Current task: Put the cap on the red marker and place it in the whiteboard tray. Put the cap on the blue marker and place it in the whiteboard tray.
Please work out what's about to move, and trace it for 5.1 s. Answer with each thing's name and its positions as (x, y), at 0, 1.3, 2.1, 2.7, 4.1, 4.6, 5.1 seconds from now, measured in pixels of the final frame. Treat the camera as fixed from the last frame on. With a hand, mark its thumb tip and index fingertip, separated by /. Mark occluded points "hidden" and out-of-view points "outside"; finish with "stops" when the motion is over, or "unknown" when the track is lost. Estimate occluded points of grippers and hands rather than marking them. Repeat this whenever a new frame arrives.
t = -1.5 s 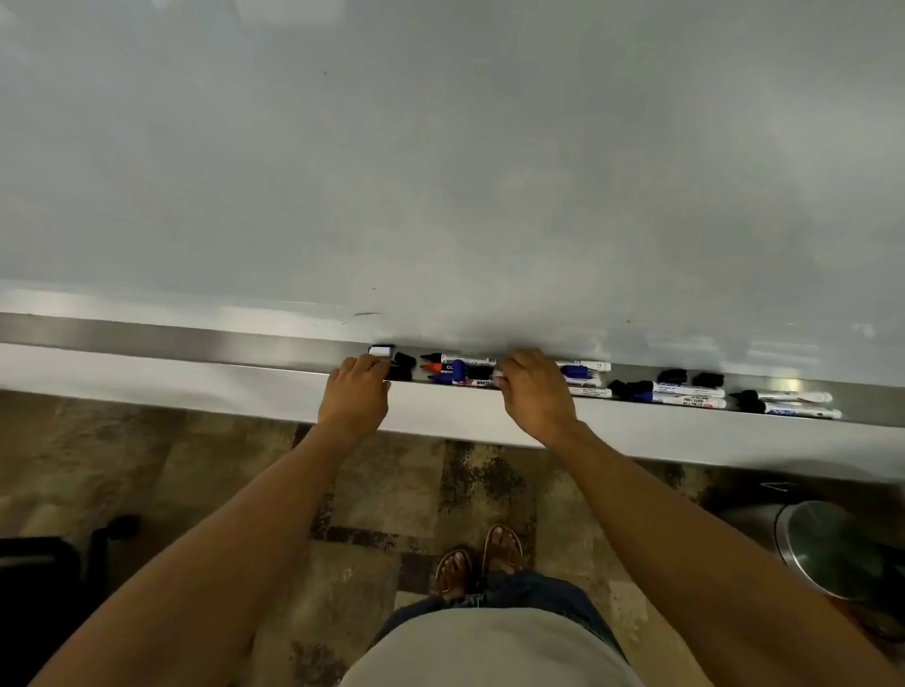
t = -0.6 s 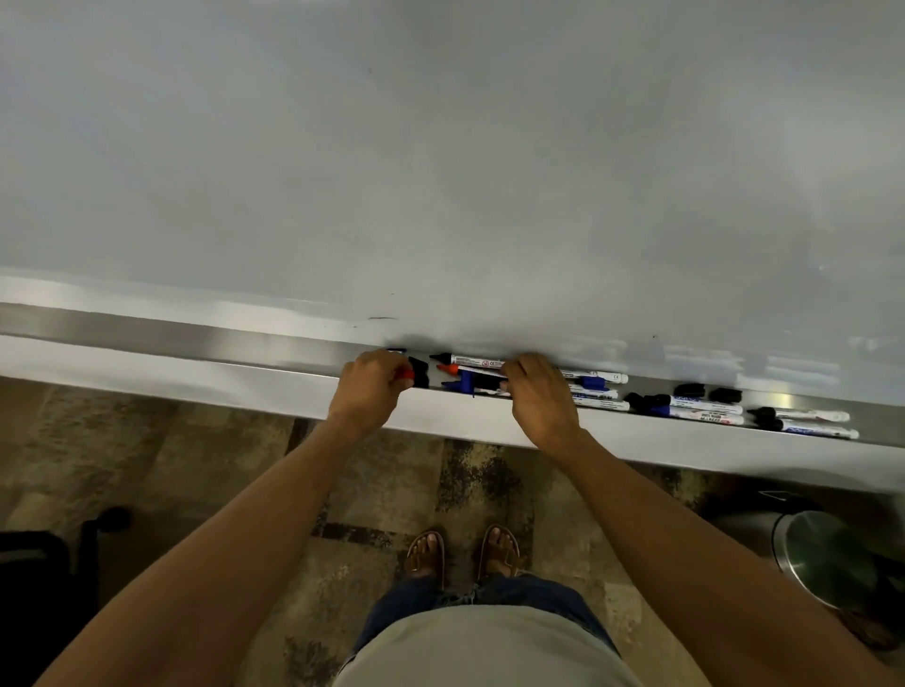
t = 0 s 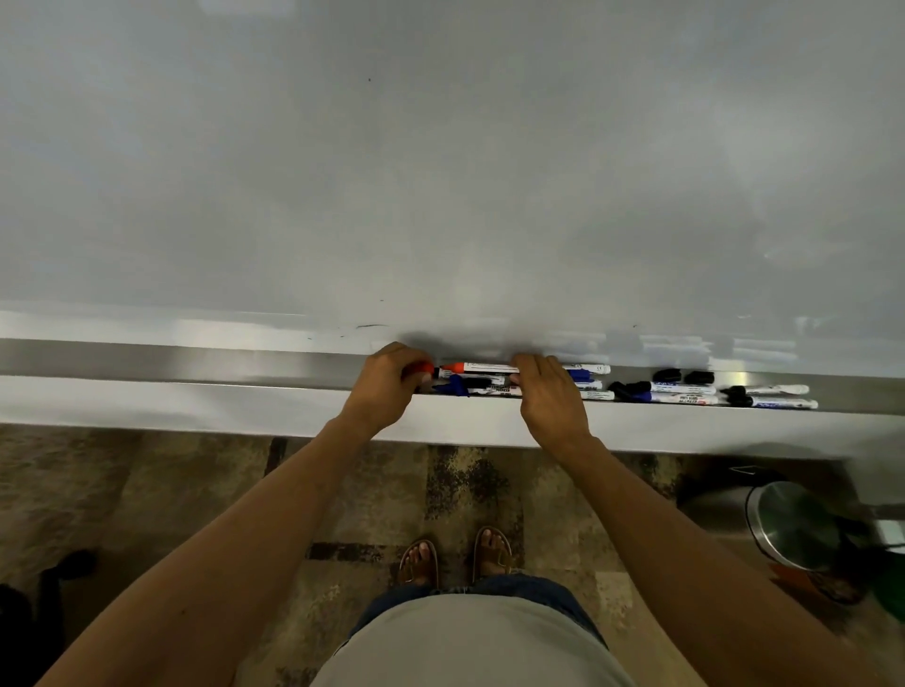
red marker with white barrel: (486, 367) (496, 384) (484, 369) stops
red marker cap: (421, 368) hidden (455, 362) (448, 364) stops
blue marker with white barrel: (484, 391) (484, 391) (484, 391) (475, 390) (491, 374) (492, 376) (504, 407)
blue marker cap with white clip: (380, 362) (380, 362) hidden hidden (436, 369) (447, 375) (454, 388)
left hand: (425, 372)/(428, 366) (477, 402)/(484, 388) (385, 378)/(383, 356) (373, 381)/(381, 365) (435, 376)/(436, 359) (447, 379)/(456, 359) (485, 413)/(492, 393)
right hand: (532, 387)/(518, 369) (462, 392)/(499, 419) (515, 397)/(491, 364) (504, 394)/(509, 393) (523, 385)/(510, 365) (513, 380)/(507, 370) (475, 400)/(514, 428)

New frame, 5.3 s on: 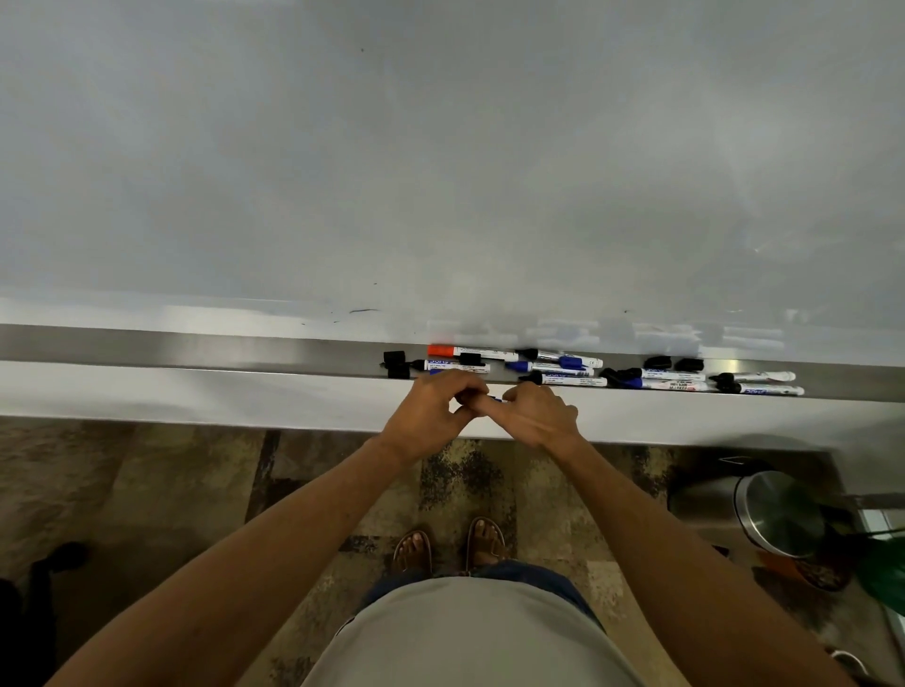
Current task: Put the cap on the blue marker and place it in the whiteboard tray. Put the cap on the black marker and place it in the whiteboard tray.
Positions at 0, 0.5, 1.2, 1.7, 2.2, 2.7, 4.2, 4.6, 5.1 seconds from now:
blue marker with white barrel: (498, 399) (491, 391) (478, 374) stops
black marker with white barrel: (451, 365) (451, 365) (451, 365) (451, 365) (451, 365) (451, 365) (463, 350) (467, 344) (478, 351)
black marker cap: (471, 358) (471, 358) (471, 358) (471, 358) (452, 354) (477, 353) (503, 324) (479, 332) (469, 338)
blue marker cap with white clip: hidden hidden hidden (425, 372) (416, 370) (407, 363) hidden hidden hidden
left hand: (482, 407)/(485, 389) (473, 396)/(473, 383) (429, 387)/(430, 373) (423, 383)/(418, 370) (413, 381)/(409, 370) (405, 367)/(405, 357) (450, 347)/(445, 327) (479, 360)/(466, 329) (456, 341)/(455, 335)
right hand: (464, 392)/(511, 424) (467, 385)/(498, 409) (507, 392)/(490, 375) (493, 392)/(483, 367) (465, 374)/(458, 354) (492, 371)/(487, 359) (502, 333)/(495, 323) (484, 335)/(472, 332) (495, 343)/(486, 335)

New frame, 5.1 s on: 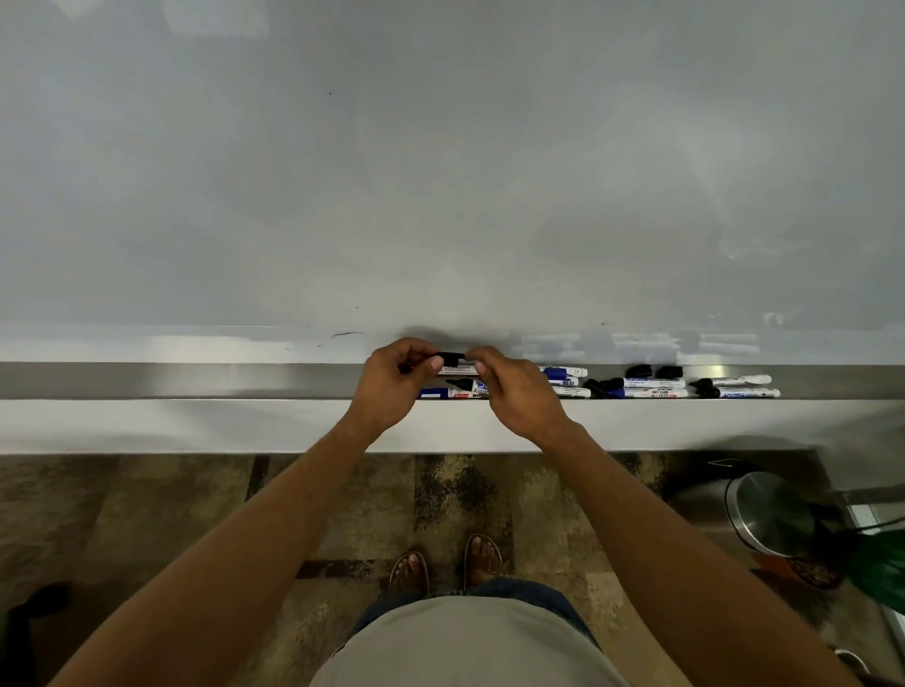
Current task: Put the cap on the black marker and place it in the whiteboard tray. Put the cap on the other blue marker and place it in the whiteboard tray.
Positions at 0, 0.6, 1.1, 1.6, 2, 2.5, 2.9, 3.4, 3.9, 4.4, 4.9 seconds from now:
black marker with white barrel: (461, 370) (491, 377) (490, 374) hidden hidden hidden hidden (457, 383) (464, 383) (464, 383) hidden
black marker cap: (450, 358) (448, 365) (461, 373) (474, 380) (469, 379) (443, 378) (431, 381) stops
blue marker cap with white clip: hidden hidden hidden hidden hidden (398, 392) (398, 392) (399, 390) (419, 394) (457, 393) (479, 390)
left hand: (440, 360)/(438, 354) (439, 366)/(439, 362) (452, 372)/(454, 365) (461, 397)/(470, 376) (451, 392)/(453, 376) (398, 402)/(392, 382) (401, 398)/(398, 385) (403, 395)/(399, 386) (417, 403)/(413, 386) (464, 401)/(458, 387) (486, 398)/(482, 385)
right hand: (478, 361)/(469, 353) (491, 357)/(480, 351) (462, 359)/(467, 358) (456, 378)/(475, 391) (454, 376)/(478, 378) (485, 405)/(457, 374) (472, 402)/(452, 383) (489, 412)/(464, 384) (498, 407)/(483, 381) (566, 401)/(557, 384) (560, 395)/(557, 381)

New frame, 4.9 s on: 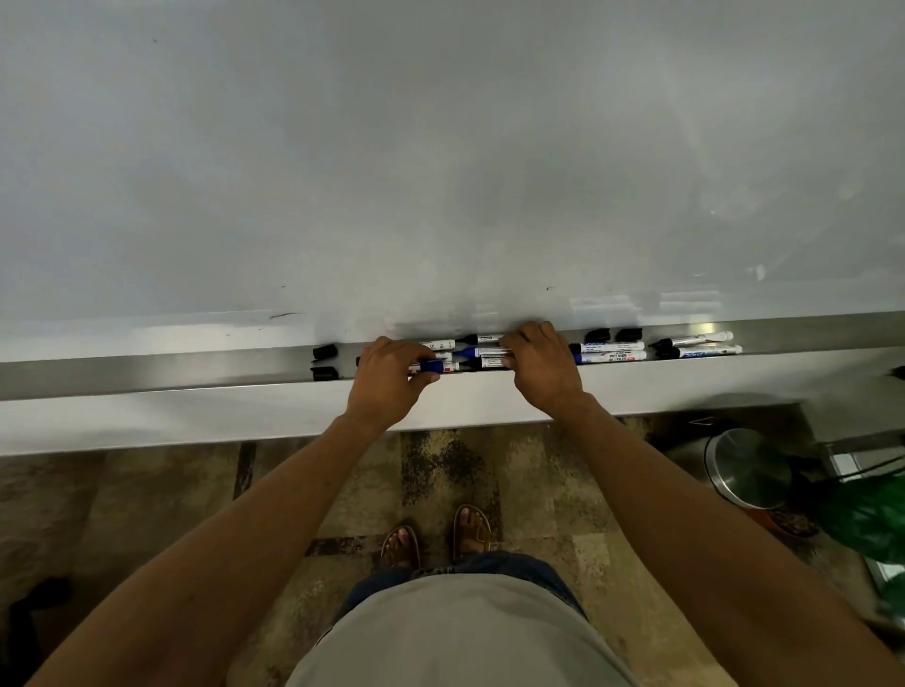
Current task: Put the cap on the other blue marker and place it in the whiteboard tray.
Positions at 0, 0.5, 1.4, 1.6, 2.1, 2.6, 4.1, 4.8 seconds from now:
blue marker with white barrel: (493, 351) (498, 348) (498, 352) (507, 352) (508, 350) (511, 334) (510, 342) (510, 342)
blue marker cap with white clip: (428, 365) (438, 359) (458, 351) (465, 352) (468, 356) (465, 339) (470, 345) (470, 345)
blue marker cap: hidden hidden hidden hidden hidden (541, 349) (531, 349) (537, 379)
left hand: (435, 373)/(431, 360) (447, 363)/(440, 350) (458, 356)/(459, 344) (477, 356)/(473, 345) (483, 365)/(487, 346) (460, 345)/(462, 332) (485, 369)/(485, 354) (531, 379)/(534, 376)
right hand: (516, 365)/(512, 351) (516, 358)/(518, 349) (508, 353)/(504, 350) (477, 352)/(502, 362) (471, 346)/(508, 369) (524, 346)/(538, 325) (549, 358)/(537, 346) (551, 384)/(555, 370)

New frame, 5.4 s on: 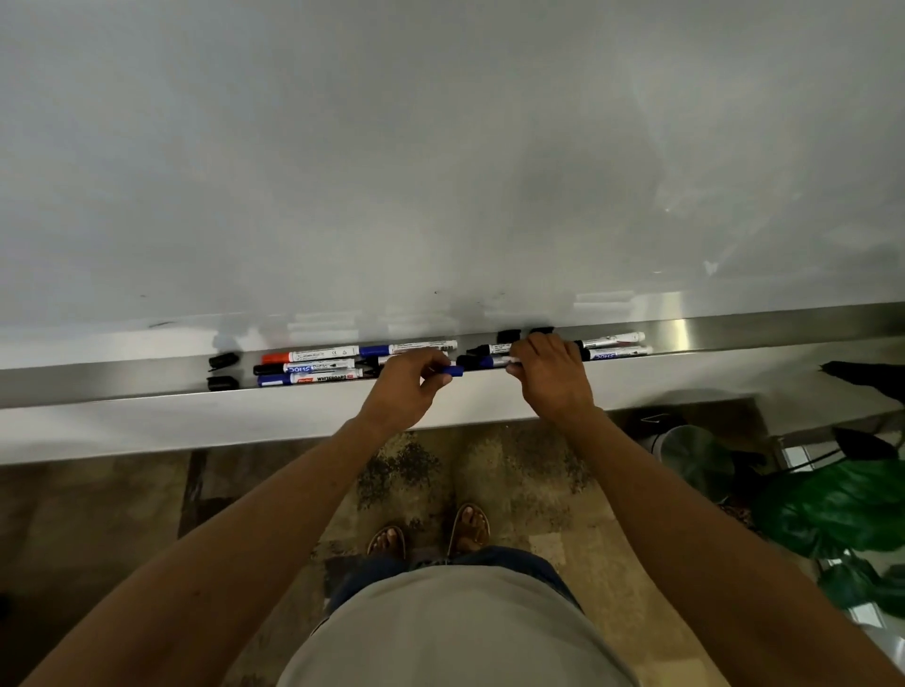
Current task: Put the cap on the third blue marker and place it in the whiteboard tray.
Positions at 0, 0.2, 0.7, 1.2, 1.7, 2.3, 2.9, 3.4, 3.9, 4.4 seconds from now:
blue marker cap: (450, 370) (453, 364) (456, 358) (465, 359) (462, 369) (490, 377) (485, 363) stops
left hand: (447, 377)/(449, 366) (449, 369)/(451, 359) (451, 363)/(452, 352) (456, 362)/(457, 350) (477, 373)/(484, 363) (477, 385)/(483, 366) (467, 373)/(469, 357) (473, 365)/(465, 354) (463, 360)/(455, 355) (459, 358)/(451, 352)
right hand: (516, 371)/(522, 357) (518, 374)/(522, 359) (526, 367)/(529, 355) (515, 365)/(516, 353) (475, 363)/(500, 391) (471, 371)/(506, 398) (500, 363)/(508, 362) (520, 370)/(515, 357) (519, 356)/(516, 342) (514, 355)/(516, 342)

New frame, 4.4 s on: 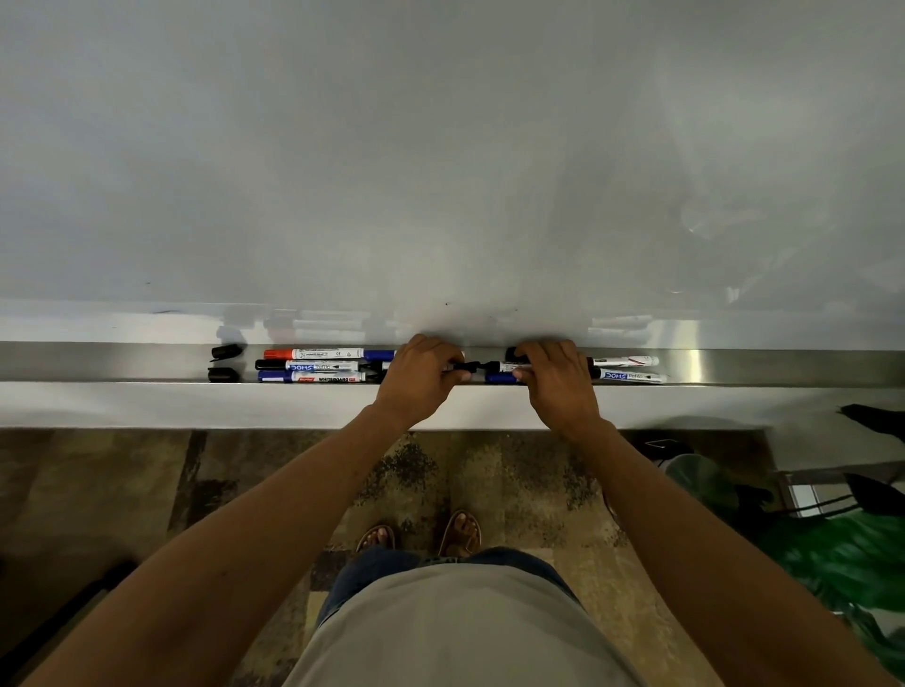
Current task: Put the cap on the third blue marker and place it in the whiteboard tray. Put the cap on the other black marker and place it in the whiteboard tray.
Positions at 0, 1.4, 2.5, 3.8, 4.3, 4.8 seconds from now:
black marker cap: (465, 367) (489, 382) (484, 368) hidden hidden (464, 367)
black marker with white barrel: hidden hidden (414, 379) (416, 378) (411, 376) (392, 368)
black marker cap: (223, 375) (223, 375) (223, 375) (232, 373) (289, 364) (339, 358)
left hand: (466, 372)/(459, 364) (471, 384)/(478, 370) (357, 390)/(359, 385) (237, 369)/(232, 369) (302, 358)/(301, 351) (329, 352)/(323, 357)
right hand: (523, 372)/(526, 359) (462, 376)/(511, 400) (516, 372)/(514, 359) (431, 399)/(440, 380) (419, 386)/(425, 370) (398, 377)/(401, 363)

